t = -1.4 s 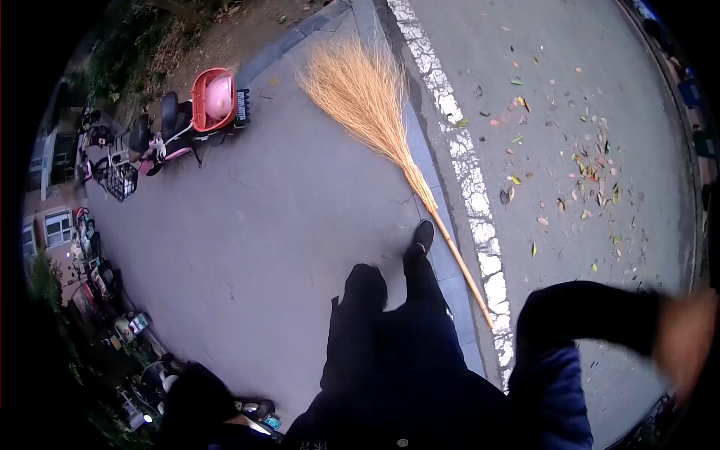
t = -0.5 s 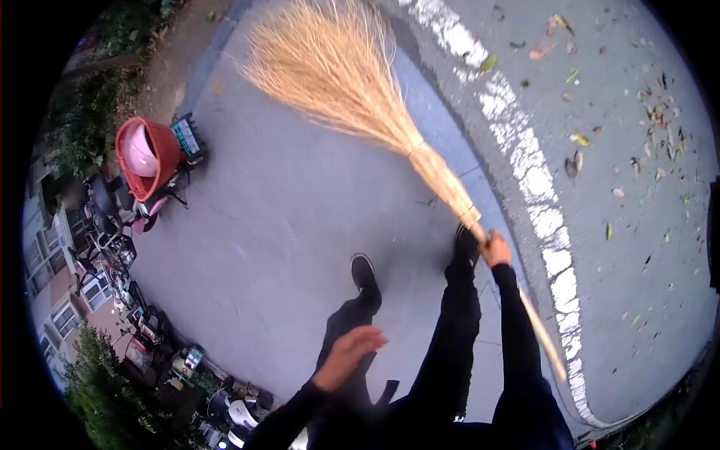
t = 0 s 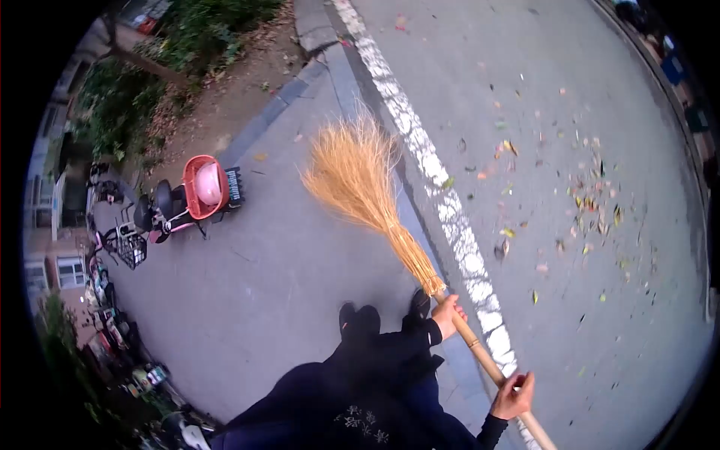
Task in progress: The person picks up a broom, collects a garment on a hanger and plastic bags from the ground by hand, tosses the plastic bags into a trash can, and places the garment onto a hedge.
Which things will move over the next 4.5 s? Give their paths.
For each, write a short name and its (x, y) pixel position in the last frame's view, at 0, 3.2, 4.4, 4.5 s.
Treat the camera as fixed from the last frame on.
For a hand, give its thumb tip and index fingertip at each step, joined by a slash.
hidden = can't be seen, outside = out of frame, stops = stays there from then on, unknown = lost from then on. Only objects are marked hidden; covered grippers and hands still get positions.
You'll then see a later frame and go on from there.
straw broom with bamboo handle: (421, 270) outside outside outside
left hand: (457, 293)/(454, 302) outside unknown

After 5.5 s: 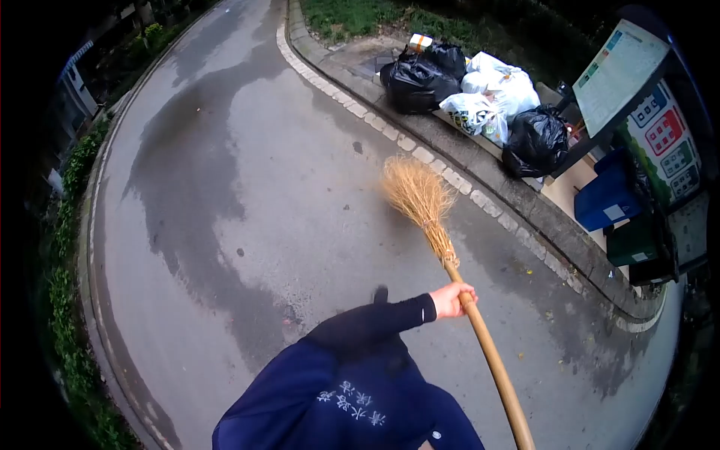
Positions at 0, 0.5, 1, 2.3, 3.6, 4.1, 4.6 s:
straw broom with bamboo handle: hidden (344, 133) (333, 74) (236, 22) (206, 31) (213, 17) (223, 2)

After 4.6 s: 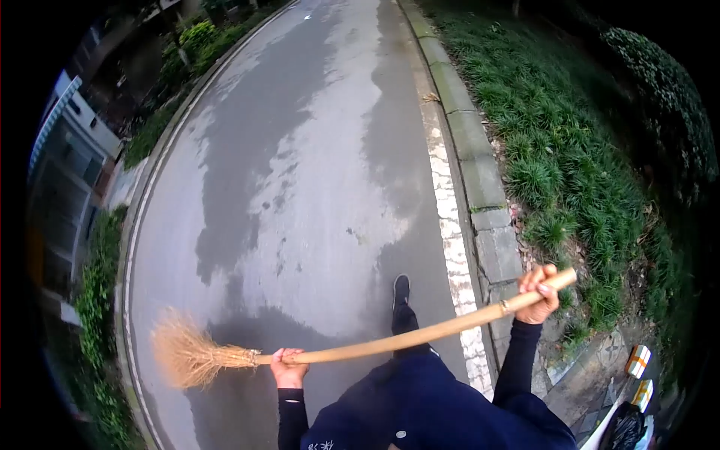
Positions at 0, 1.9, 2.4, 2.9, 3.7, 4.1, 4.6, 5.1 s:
straw broom with bamboo handle: (241, 358) outside outside outside outside outside stops
left hand: (281, 349)/(282, 356) (422, 4)/(422, 5) unknown
right hand: (544, 285)/(548, 268) outside unknown

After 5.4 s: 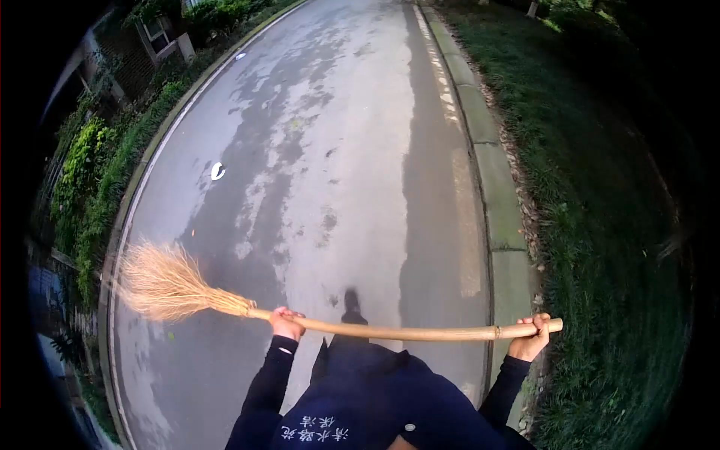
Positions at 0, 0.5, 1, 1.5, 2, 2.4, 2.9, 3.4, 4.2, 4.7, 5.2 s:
straw broom with bamboo handle: (234, 305) (358, 72) (323, 69) (343, 29) outside outside outside outside outside outside outside
left hand: (281, 308)/(282, 313) (397, 114)/(396, 116) (327, 114)/(329, 116) (351, 54)/(352, 55) (400, 12)/(401, 13) (370, 12)/(373, 14) outside outside outside outside outside
right hand: (538, 319)/(544, 315) (597, 87)/(597, 90) (453, 49)/(459, 52) (446, 18)/(450, 19) outside outside outside outside stops

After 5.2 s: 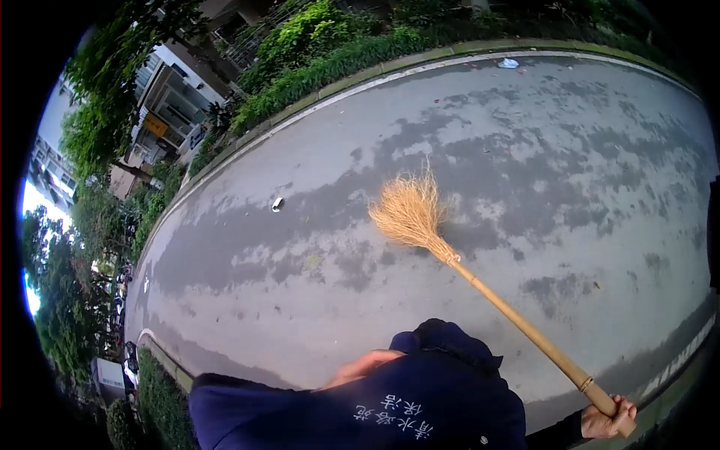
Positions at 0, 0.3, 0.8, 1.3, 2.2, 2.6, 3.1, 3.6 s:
straw broom with bamboo handle: (447, 255) (436, 252) (527, 308) (575, 324) (664, 312) (634, 173) (690, 150) hidden
left hand: (392, 366)/(405, 366) (395, 364)/(403, 363) (426, 342)/(430, 343) (483, 334)/(482, 337) (665, 374)/(662, 380) (627, 236)/(622, 242) (679, 183)/(678, 184) (687, 187)/(687, 190)
right hand: (630, 405)/(631, 405) (632, 404)/(636, 406) (618, 426)/(623, 427) (615, 425)/(621, 426) unknown

